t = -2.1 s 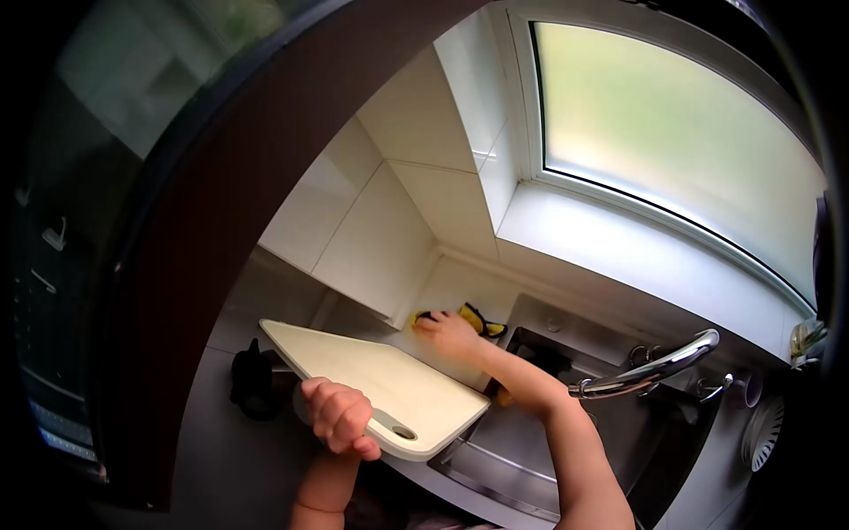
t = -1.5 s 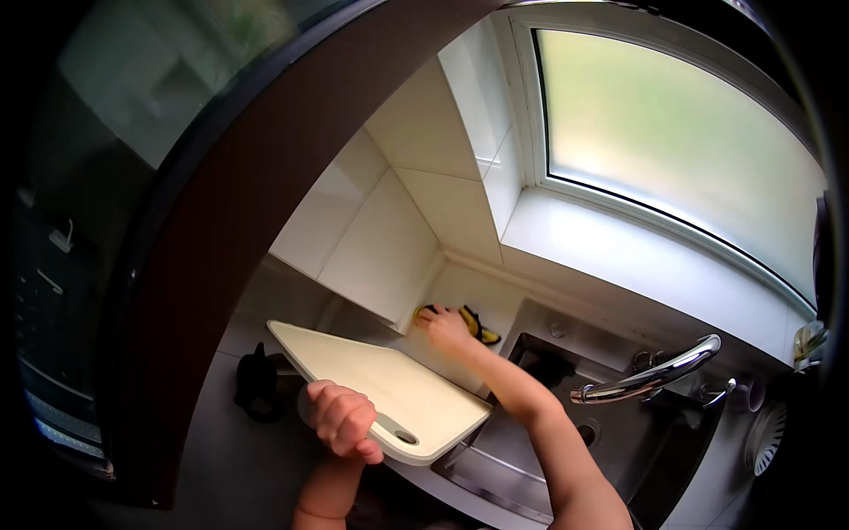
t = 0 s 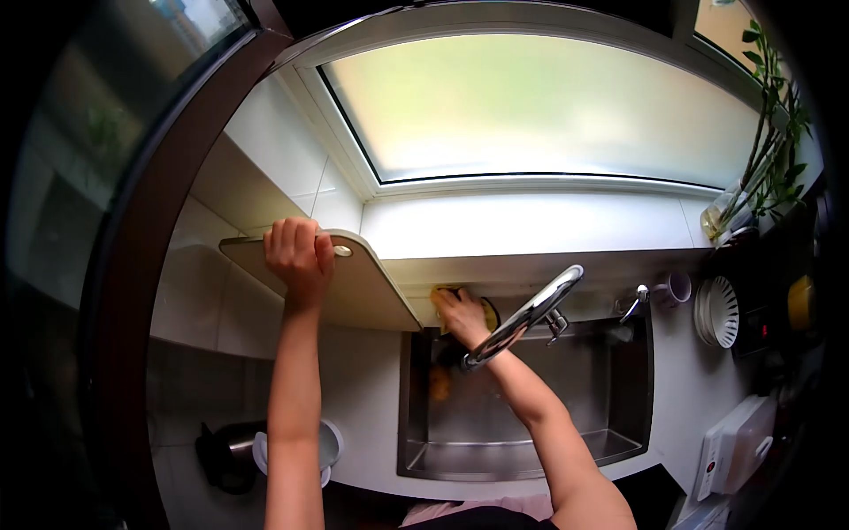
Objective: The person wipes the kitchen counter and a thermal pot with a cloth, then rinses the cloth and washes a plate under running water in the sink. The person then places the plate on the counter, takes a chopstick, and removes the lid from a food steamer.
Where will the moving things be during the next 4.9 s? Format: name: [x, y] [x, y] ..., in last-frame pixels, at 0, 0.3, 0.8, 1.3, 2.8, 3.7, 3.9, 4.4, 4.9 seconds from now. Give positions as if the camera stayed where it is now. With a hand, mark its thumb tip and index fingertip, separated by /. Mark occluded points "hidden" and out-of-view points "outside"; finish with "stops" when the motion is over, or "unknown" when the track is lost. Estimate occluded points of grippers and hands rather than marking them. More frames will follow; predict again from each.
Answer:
cream cutting board: [342, 285] [341, 274] [331, 268] [323, 265] stops
yellow and black cloth: [478, 310] [504, 320] [522, 329] [572, 385] [662, 296] [648, 329] [658, 347] [648, 327] [673, 384]
purple mug: [674, 289] [674, 289] [674, 289] [674, 289] [674, 289] [678, 292] [680, 291] [705, 269] [693, 279]
left hand: [324, 231]/[314, 235] [348, 247]/[327, 206] [327, 231]/[326, 182] [435, 383]/[432, 358] [638, 311]/[633, 294] [673, 298]/[667, 292] [676, 293]/[668, 296] [700, 269]/[693, 283] [685, 281]/[680, 295]
right hand: [449, 309]/[437, 295] [509, 310]/[513, 293] [499, 310]/[505, 291] [578, 368]/[580, 347] [659, 317]/[660, 298] [644, 304]/[647, 291] [637, 314]/[648, 296] [653, 297]/[654, 287] [671, 366]/[688, 349]

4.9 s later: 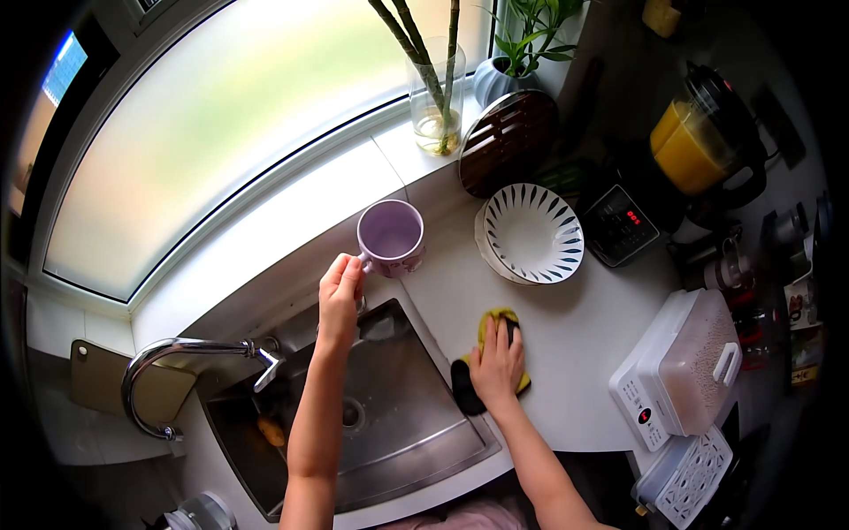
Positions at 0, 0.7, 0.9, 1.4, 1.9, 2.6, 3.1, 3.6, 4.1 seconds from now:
yellow and black cloth: [486, 364] [533, 383] [467, 381] [385, 318] [374, 346] [392, 293] [409, 305] [477, 410] [479, 406]
purple mug: [390, 237] [434, 243] stops
left hand: [354, 256]/[360, 278] [410, 260]/[414, 276] [417, 269]/[418, 270] [403, 375]/[373, 346] [387, 383]/[383, 362] [424, 365]/[423, 344] [428, 384]/[425, 357] [488, 476]/[491, 458] [489, 473]/[494, 459]
right hand: [473, 341]/[489, 310] [530, 372]/[537, 345] [454, 369]/[446, 342] [379, 328]/[368, 315] [359, 338]/[362, 329] [388, 313]/[378, 284] [400, 313]/[393, 288] [472, 418]/[460, 397] [475, 423]/[463, 402]

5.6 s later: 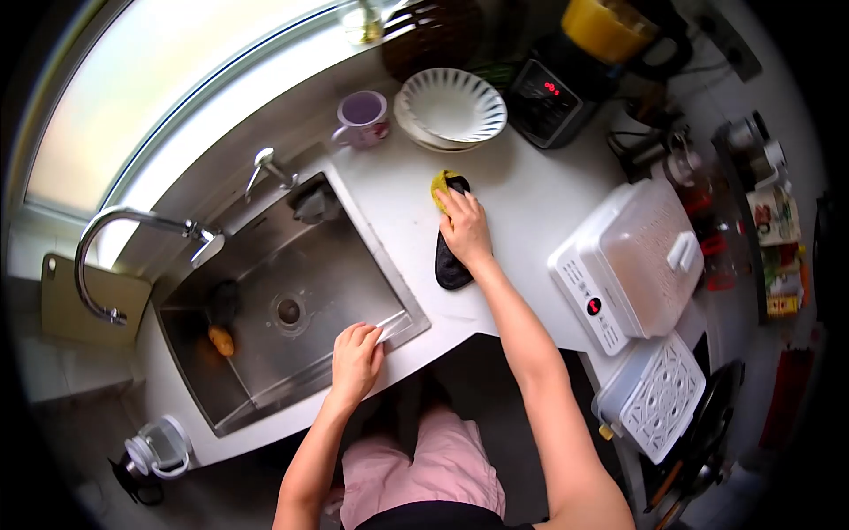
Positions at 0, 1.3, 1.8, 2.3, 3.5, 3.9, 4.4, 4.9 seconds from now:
yellow and black cloth: [451, 236] [193, 408] [175, 399] [169, 391] [209, 440] [207, 326] [210, 270] [230, 256]
clear pitcher with white lid: [159, 447] [159, 447] [159, 447] [156, 448] [165, 472] [145, 412] [139, 399] [139, 399]
chrome gooseneck faucet: [119, 215] [119, 215] [119, 215] [119, 215] [119, 215] [119, 215] [119, 215] [116, 251]
left hand: [378, 349]/[379, 329] [211, 463]/[204, 456] [204, 450]/[194, 447] [156, 469]/[167, 474] [164, 497]/[177, 501] [137, 436]/[151, 446] [110, 355]/[93, 349] [118, 305]/[130, 323]
right hand: [445, 222]/[435, 201] [184, 410]/[177, 411] [167, 397]/[156, 396] [162, 393]/[151, 390] [209, 440]/[201, 443] [190, 305]/[186, 281] [190, 248]/[203, 240] [210, 221]/[222, 225]

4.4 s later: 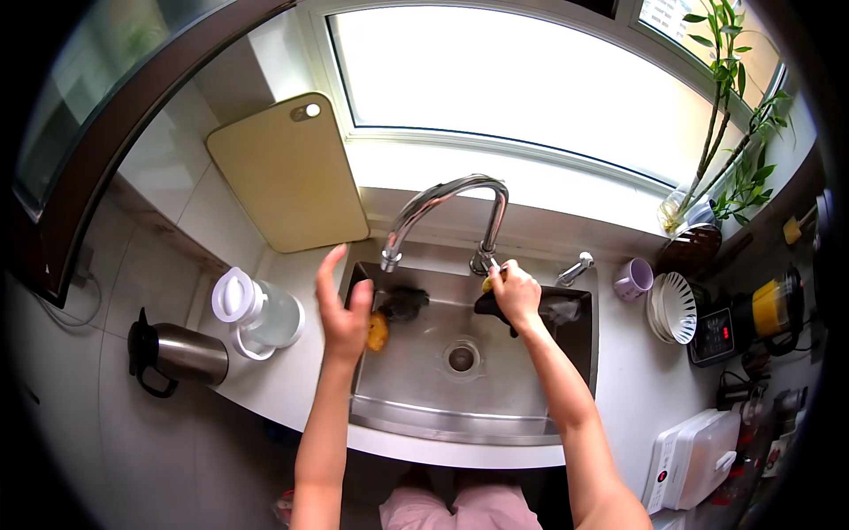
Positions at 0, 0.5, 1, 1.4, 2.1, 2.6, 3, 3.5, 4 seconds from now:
yellow and black cloth: [494, 299] [505, 300] [503, 300] [505, 307] [451, 356] [456, 341] [446, 352] [450, 340] [444, 354]
chrome gooseneck faucet: [448, 189] [471, 211] [480, 210] [461, 214] [475, 207] stops
left hand: [358, 286]/[332, 255] [459, 271]/[450, 295] [466, 276]/[462, 286] [448, 300]/[452, 320] [455, 326]/[440, 306] [452, 335]/[444, 331] [446, 332]/[436, 325] [447, 326]/[442, 327] [429, 340]/[435, 338]
right hand: [493, 269]/[505, 272] [514, 261]/[512, 270] [516, 263]/[514, 270] [513, 273]/[517, 276] [439, 323]/[436, 321] [509, 266]/[516, 270] [511, 266]/[512, 269] [508, 266]/[508, 277] [442, 328]/[439, 336]

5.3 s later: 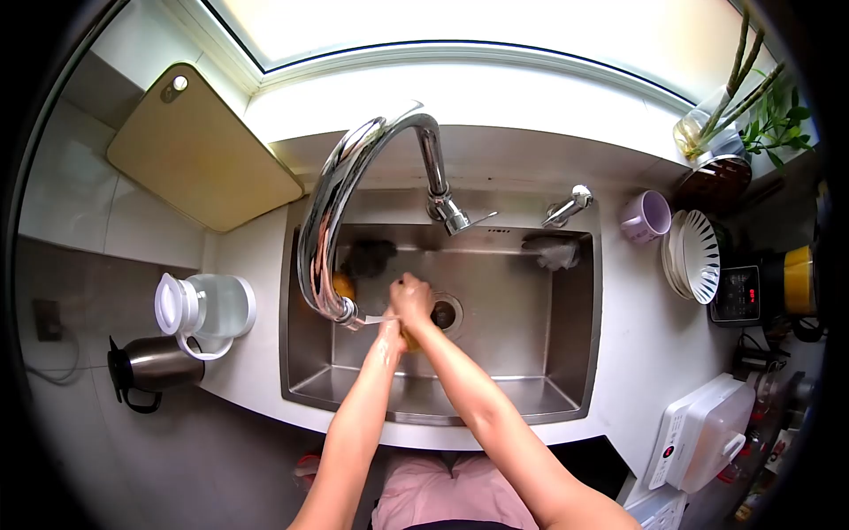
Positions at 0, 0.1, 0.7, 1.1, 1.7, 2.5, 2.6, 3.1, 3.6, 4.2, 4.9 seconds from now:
yellow and black cloth: [409, 334] [431, 323] [405, 322] [401, 307] [424, 324] [390, 324] [388, 323] [398, 302] [398, 300] [410, 320] [394, 310]
left hand: [397, 290]/[415, 294] [396, 289]/[417, 292] [379, 308]/[394, 305] [394, 284]/[412, 287] [397, 290]/[415, 291] [376, 306]/[387, 305] [390, 326]/[392, 312] [371, 302]/[402, 291] [397, 299]/[416, 299] [400, 304]/[420, 305] [389, 299]/[413, 294]
right hand: [393, 284]/[399, 287] [392, 290]/[397, 294] [420, 293]/[416, 293] [392, 272]/[402, 266] [388, 297]/[395, 298] [384, 327]/[387, 297] [379, 321]/[384, 312] [405, 275]/[399, 276] [384, 288]/[395, 272] [375, 311]/[390, 302] [384, 308]/[399, 300]

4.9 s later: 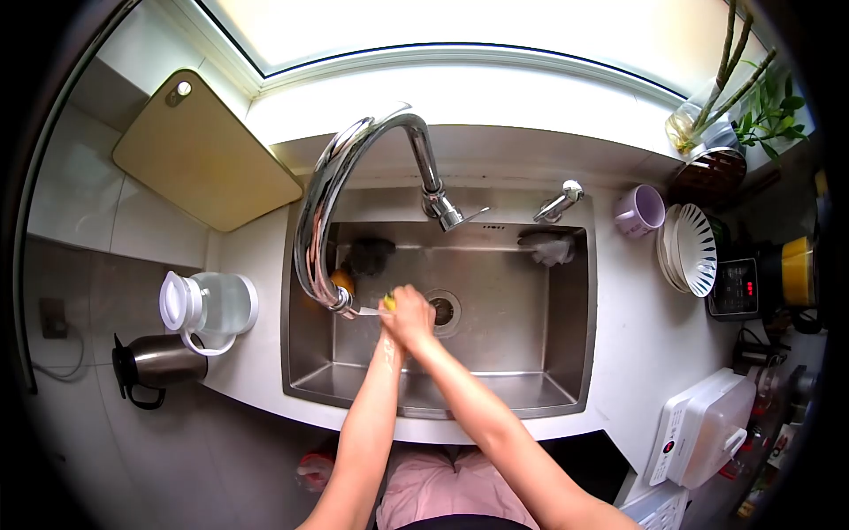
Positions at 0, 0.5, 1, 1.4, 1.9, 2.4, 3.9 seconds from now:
yellow and black cloth: [393, 306] [408, 324] [396, 316] [415, 316] [408, 329] [403, 331] [405, 322]
left hand: [388, 296]/[411, 291] [396, 307]/[408, 305] [341, 305]/[352, 300] [382, 285]/[401, 290] [383, 303]/[395, 301] [374, 290]/[390, 296] [374, 289]/[386, 287]
right hand: [382, 303]/[397, 295] [403, 288]/[414, 282] [427, 288]/[422, 284] [369, 318]/[377, 304] [404, 289]/[411, 296] [370, 305]/[372, 292] [355, 311]/[371, 305]

